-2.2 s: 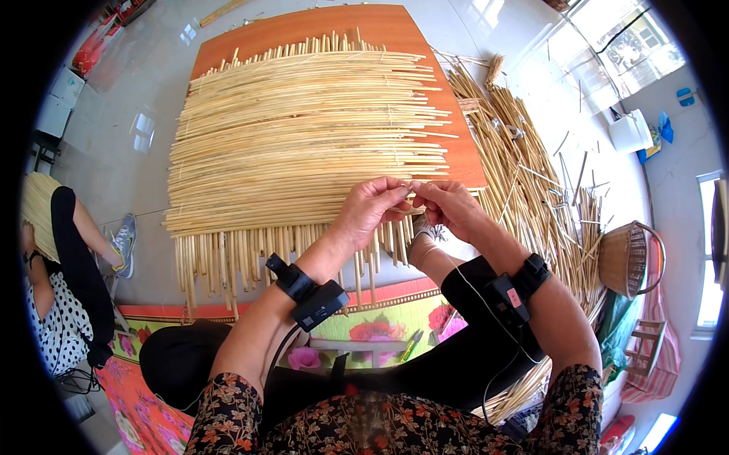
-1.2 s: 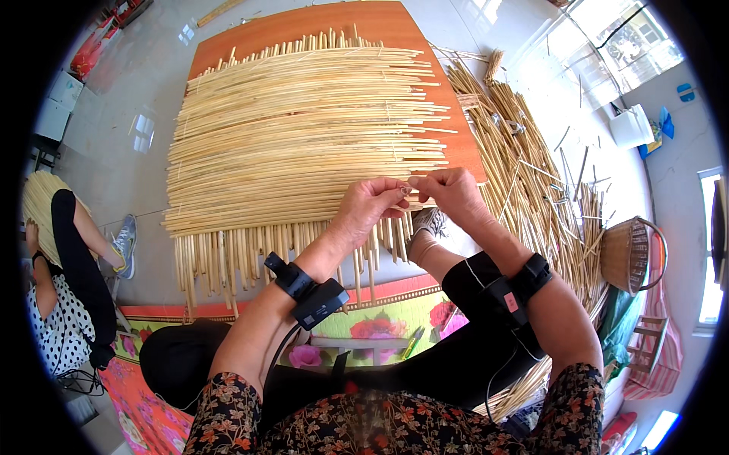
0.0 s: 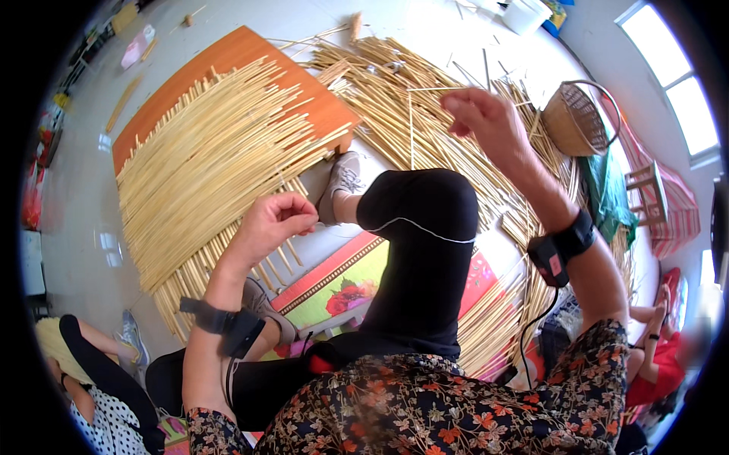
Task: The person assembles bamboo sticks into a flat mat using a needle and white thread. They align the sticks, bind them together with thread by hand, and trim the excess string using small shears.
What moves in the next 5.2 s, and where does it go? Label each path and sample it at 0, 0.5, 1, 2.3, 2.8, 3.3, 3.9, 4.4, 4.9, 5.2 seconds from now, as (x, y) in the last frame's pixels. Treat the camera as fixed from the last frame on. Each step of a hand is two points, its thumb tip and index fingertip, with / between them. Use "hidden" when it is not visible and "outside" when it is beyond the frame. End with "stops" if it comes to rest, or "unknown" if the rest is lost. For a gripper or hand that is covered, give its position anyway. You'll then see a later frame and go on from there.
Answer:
white thread: (416, 225) (379, 249) (399, 249) (244, 167) (252, 132) (262, 129) (271, 135) stops
left hand: (311, 218)/(312, 219) (292, 258)/(289, 257) (312, 265)/(312, 264) (188, 146)/(175, 133) (267, 183)/(246, 161) (265, 181)/(246, 160) (279, 187)/(260, 161) stops
right hand: (449, 104)/(445, 105) (445, 226)/(437, 225) (439, 228)/(439, 231) (420, 11)/(414, 14) (281, 105)/(283, 110) (289, 155)/(293, 156) (290, 167)/(292, 174) (291, 158)/(296, 161) (298, 168)/(303, 162) (293, 169)/(297, 166)

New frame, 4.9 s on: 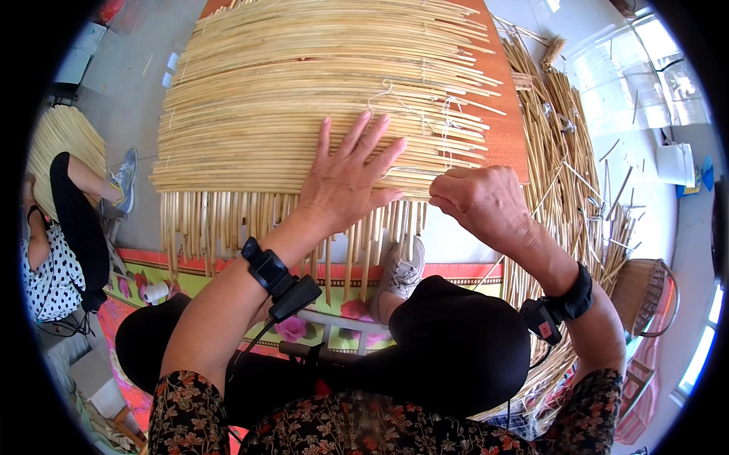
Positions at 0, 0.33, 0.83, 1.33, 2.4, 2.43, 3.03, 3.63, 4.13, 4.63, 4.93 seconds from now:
white thread: (439, 119) (436, 120) (435, 119) (434, 121) (433, 113) (434, 114) (418, 113) stops
right hand: (445, 198)/(457, 199) (438, 194)/(446, 196) (437, 200)/(445, 201) (436, 201)/(440, 201) (425, 188)/(430, 188) (426, 187)/(431, 188) (428, 181)/(433, 184) (426, 190)/(432, 191) stops

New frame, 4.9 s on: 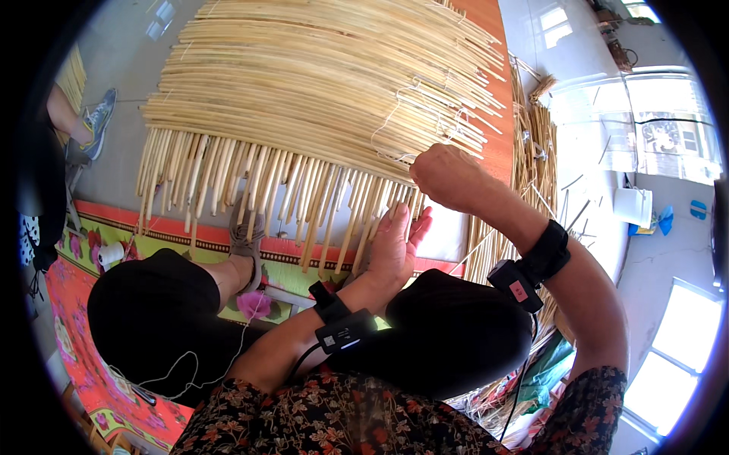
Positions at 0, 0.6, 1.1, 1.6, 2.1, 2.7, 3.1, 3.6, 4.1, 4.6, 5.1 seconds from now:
white thread: (433, 114) (433, 113) (443, 137) (410, 140) (391, 153) (399, 150) (393, 149) (420, 127) (416, 155) (426, 155) (453, 150)
metal needle: hidden hidden hidden hidden hidden hidden (414, 213) (404, 214) (394, 219) hidden hidden
left hand: (403, 207)/(409, 206) (402, 206)/(407, 200) (395, 205)/(398, 204) (381, 210)/(390, 210) (376, 215)/(384, 214) (367, 214)/(376, 216) (386, 251)/(381, 264) (434, 152)/(425, 144) (498, 138)/(498, 136) (555, 144)/(556, 146) (547, 227)/(548, 217)
right hand: (425, 179)/(432, 181) (411, 189)/(408, 182) (501, 204)/(497, 199) (392, 192)/(390, 183) (384, 215)/(381, 210) (421, 206)/(417, 205) (417, 220)/(412, 220) (404, 224)/(401, 226) (395, 230)/(392, 231) (397, 225)/(395, 226) (409, 230)/(407, 226)

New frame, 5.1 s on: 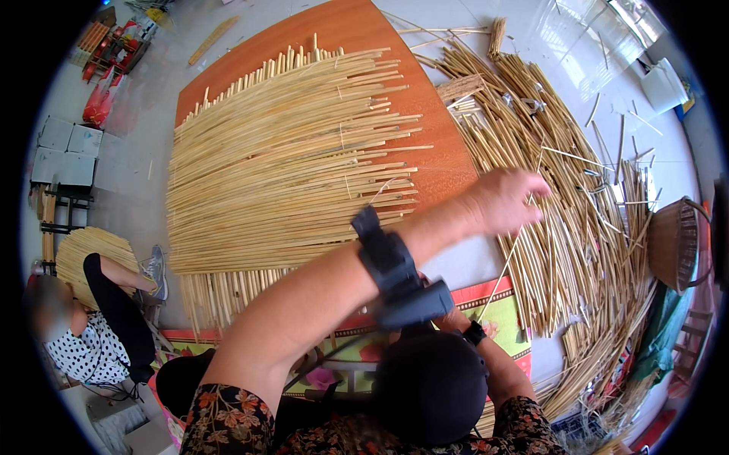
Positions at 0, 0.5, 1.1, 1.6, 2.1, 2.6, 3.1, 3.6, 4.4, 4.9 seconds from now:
white thread: (390, 185) (394, 178) (383, 288) (310, 233) (354, 244) (358, 251) (428, 278) (369, 245) (362, 245) (369, 235)
metal needle: hidden hidden hidden (404, 262) (411, 259) (407, 265) (478, 280) hidden hidden (441, 251)
left hand: (535, 207)/(538, 189) (505, 192)/(502, 165) (523, 146)/(542, 121) (198, 212)/(191, 187) (339, 262)/(345, 216) (337, 254)/(348, 219) (337, 252)/(338, 207) stops
right hand: (399, 279)/(396, 277) (408, 285)/(399, 283) (397, 280)/(395, 281) (404, 270)/(402, 272) (412, 265)/(409, 267) (411, 275)/(409, 279) (484, 284)/(485, 286) (486, 258)/(483, 261) (382, 249)/(378, 255) (441, 260)/(441, 262)

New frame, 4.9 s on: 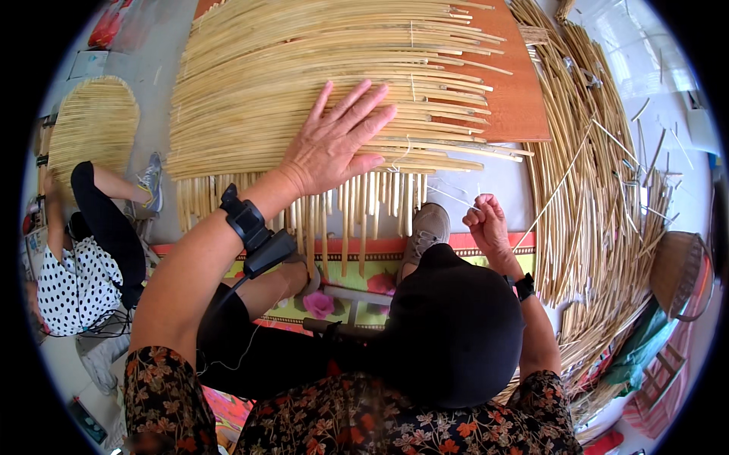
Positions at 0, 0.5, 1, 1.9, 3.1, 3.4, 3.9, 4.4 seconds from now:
white thread: (404, 157) (399, 157) (400, 157) (395, 156) (395, 160) (394, 163) stops
right hand: (476, 200)/(476, 202) (412, 173)/(402, 178) (430, 180)/(417, 177) (413, 162)/(397, 153) (418, 161)/(412, 167) (422, 154)/(420, 171) (422, 159)/(419, 166) (425, 168)/(420, 168)

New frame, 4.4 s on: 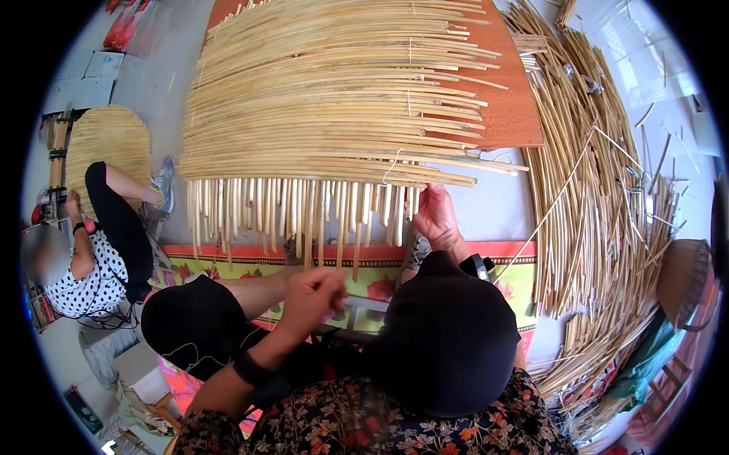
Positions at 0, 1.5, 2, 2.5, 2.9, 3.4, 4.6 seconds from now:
bamboo stick mat: (325, 90) (333, 89) (322, 83) (332, 82) stops
white thread: (392, 168) (418, 169) (395, 166) (386, 164) (384, 163) (381, 165) (377, 160)
left hand: (329, 267)/(337, 287) (230, 122)/(230, 112) (360, 179)/(365, 173) (363, 177)/(362, 172) (369, 183)/(360, 176) (359, 182)/(351, 179) (341, 206)/(342, 201)
right hand: (427, 174)/(421, 173) (432, 173)/(417, 164) (424, 174)/(410, 174) (427, 175)/(406, 169) (426, 176)/(407, 168) (420, 177)/(405, 173) (422, 202)/(427, 197)

